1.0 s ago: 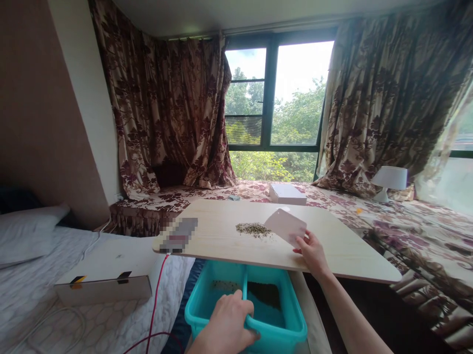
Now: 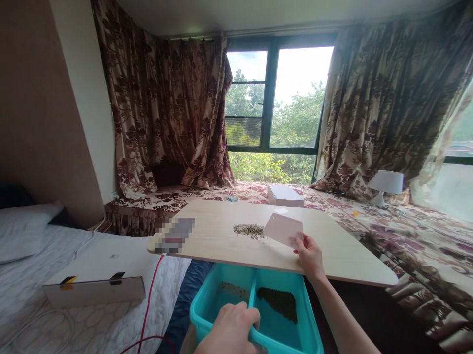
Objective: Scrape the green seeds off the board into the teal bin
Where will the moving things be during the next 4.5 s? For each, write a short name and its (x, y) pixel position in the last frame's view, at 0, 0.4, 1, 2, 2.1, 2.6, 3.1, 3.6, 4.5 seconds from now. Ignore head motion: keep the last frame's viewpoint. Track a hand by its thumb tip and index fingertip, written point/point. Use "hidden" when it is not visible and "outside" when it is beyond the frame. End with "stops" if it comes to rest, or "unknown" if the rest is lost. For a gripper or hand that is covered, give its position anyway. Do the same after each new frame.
teal two-compartment bin: (255, 311) (254, 313) (255, 314) (254, 315) (255, 314) (254, 314) (255, 313) (252, 308) (242, 306)
left hand: (261, 353)/(256, 334) outside/(255, 335) (268, 352)/(254, 334) (267, 350)/(254, 333) (267, 351)/(254, 333) (264, 352)/(254, 335) outside/(254, 335) (255, 344)/(252, 326) (243, 338)/(242, 322)

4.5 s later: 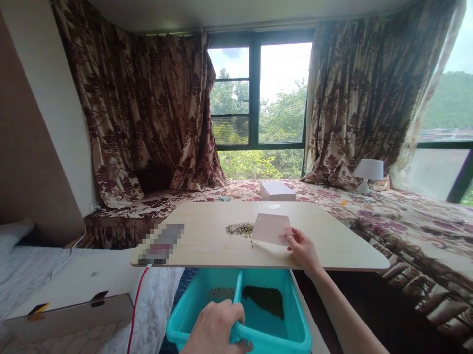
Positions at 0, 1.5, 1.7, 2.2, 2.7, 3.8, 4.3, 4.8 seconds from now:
teal two-compartment bin: (239, 313) (228, 313) (228, 311) (225, 309) (251, 310) (267, 326) (268, 318) (267, 315)
white plastic scraper: (271, 229) (268, 232) (266, 232) (262, 247) (283, 227) (279, 238) (284, 231) (278, 235)
left hand: (241, 349)/(239, 330) (232, 334)/(231, 321) (233, 334)/(231, 321) (231, 334)/(229, 320) (257, 351)/(255, 332) (274, 345)/(268, 332) (275, 347)/(268, 330) (276, 350)/(269, 328)
right hand: (285, 232)/(283, 228) (283, 234)/(281, 230) (279, 235)/(278, 232) (275, 246)/(274, 244) (295, 233)/(295, 230) (292, 245)/(291, 243) (295, 239)/(295, 237) (290, 239)/(289, 239)

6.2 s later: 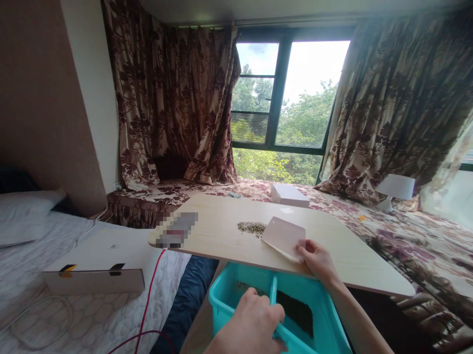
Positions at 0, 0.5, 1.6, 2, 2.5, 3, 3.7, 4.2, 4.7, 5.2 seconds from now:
teal two-compartment bin: (276, 313) (275, 313) (246, 313) (247, 314) (245, 313) (240, 311) (238, 312) (238, 312) (238, 311) (237, 299)
white plastic scraper: (284, 238) (270, 253) (296, 233) (291, 232) (288, 233) (290, 235) (284, 230) stops
left hand: (286, 352)/(278, 328) (282, 349)/(274, 326) (253, 350)/(251, 332) (253, 349)/(251, 334) (251, 348)/(250, 333) (245, 332)/(243, 322) (243, 335)/(242, 325) (243, 335)/(241, 325) (243, 336)/(241, 323) (239, 329)/(238, 323)
right hand: (298, 245)/(296, 244) (288, 258)/(287, 258) (310, 239)/(306, 237) (307, 237)/(303, 235) (302, 237)/(299, 235) (306, 240)/(302, 237) (298, 235)/(295, 232) stops

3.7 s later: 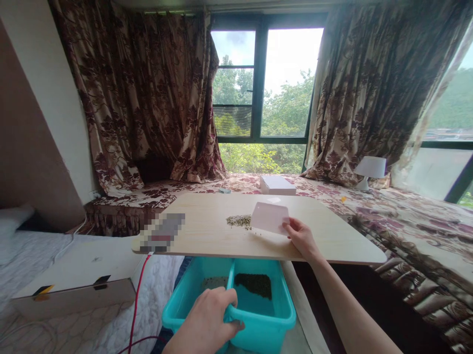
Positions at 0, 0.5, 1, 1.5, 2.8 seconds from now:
teal two-compartment bin: (230, 303) (230, 303) (230, 302) (229, 291) (224, 296)
right hand: (283, 221)/(281, 219) (283, 220)/(281, 219) (282, 220)/(281, 220) (285, 221)/(283, 221) (286, 227)/(284, 229)

